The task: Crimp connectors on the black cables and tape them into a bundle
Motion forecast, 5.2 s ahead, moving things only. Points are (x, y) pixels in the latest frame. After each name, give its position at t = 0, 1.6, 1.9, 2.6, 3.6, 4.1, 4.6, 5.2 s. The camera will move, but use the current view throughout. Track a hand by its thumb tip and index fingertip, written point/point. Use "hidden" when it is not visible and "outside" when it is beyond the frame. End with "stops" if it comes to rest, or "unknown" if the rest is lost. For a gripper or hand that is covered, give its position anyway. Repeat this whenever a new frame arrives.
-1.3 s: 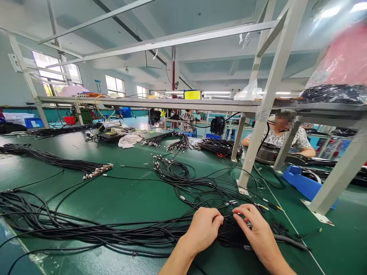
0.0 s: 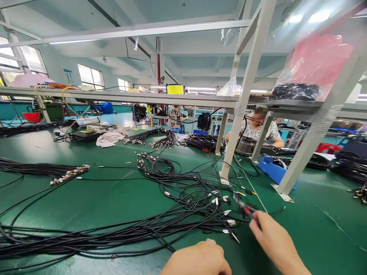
pliers with red and black handles: (245, 208) (240, 218) (232, 218) (232, 221) hidden (232, 224) (232, 228) (233, 232)
right hand: (252, 221)/(255, 225) (232, 222)/(239, 227) (236, 223)/(239, 208) (235, 223)/(238, 209) unknown

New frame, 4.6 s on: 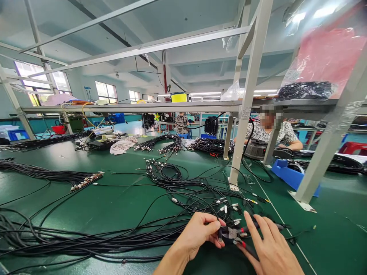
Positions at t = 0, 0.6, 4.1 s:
left hand: (228, 222)/(226, 230) (227, 228)/(225, 234) (225, 225)/(224, 221)
right hand: (244, 237)/(245, 215) (252, 242)/(247, 230) (239, 241)/(244, 242)

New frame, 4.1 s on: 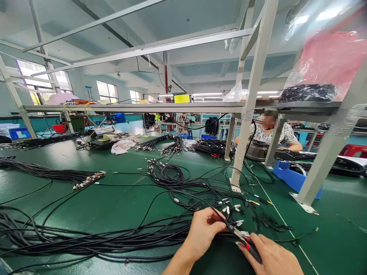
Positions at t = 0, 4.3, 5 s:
pliers with red and black handles: (245, 242) (223, 260) (223, 260)
left hand: (228, 226)/(227, 222) (219, 206)/(225, 217) (232, 230)/(240, 232)

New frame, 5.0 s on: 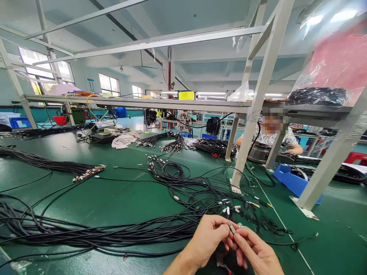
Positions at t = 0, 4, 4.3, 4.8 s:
bundle of black cables with metal connectors: (132, 233) (124, 237) (132, 231) (139, 229)
left hand: (233, 231)/(240, 233) (210, 217)/(211, 220) (208, 214)/(214, 215) (213, 220)/(220, 228)

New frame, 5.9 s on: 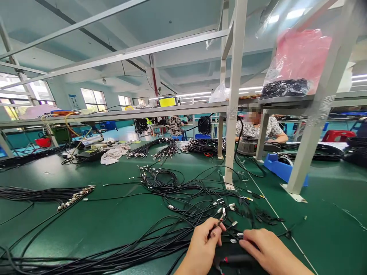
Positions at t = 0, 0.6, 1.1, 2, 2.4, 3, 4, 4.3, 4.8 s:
bundle of black cables with metal connectors: (126, 256) (122, 258) (129, 258) (133, 252) (133, 251) (132, 252) (134, 253) stops
left hand: (218, 227)/(226, 233) (217, 240)/(225, 237) (222, 235)/(229, 242) (211, 222)/(219, 225) (215, 225)/(225, 226) (220, 231)/(226, 245) (219, 240)/(226, 243) (218, 244)/(229, 249) (212, 240)/(221, 245)
right hand: (239, 241)/(250, 253) (233, 229)/(226, 233) (237, 222)/(236, 235) (244, 226)/(240, 229) (239, 231)/(241, 238) (239, 221)/(235, 231) (241, 251)/(235, 250) (236, 240)/(238, 243) (246, 235)/(245, 244)

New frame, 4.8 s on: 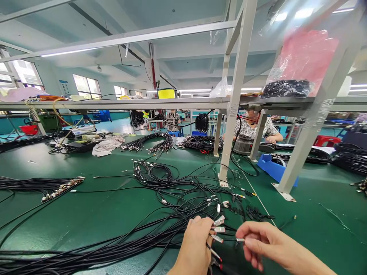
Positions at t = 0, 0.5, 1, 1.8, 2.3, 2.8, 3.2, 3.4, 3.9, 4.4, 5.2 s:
left hand: (204, 235)/(213, 240) (211, 240)/(220, 241) (205, 218)/(211, 231) (206, 221)/(213, 230) (203, 219)/(209, 230) (203, 218)/(211, 219) (211, 228)/(219, 223) (209, 227)/(216, 226) (202, 216)/(207, 227) (207, 228)/(218, 222) (195, 212)/(202, 217)
right hand: (238, 232)/(237, 240) (227, 229)/(226, 242) (223, 202)/(227, 212) (217, 218)/(216, 227) (234, 198)/(229, 202) (226, 210)/(226, 217) (221, 218)/(227, 235) (216, 222)/(223, 238) (222, 202)/(226, 205) (225, 229)/(225, 239) (209, 199)/(212, 200)

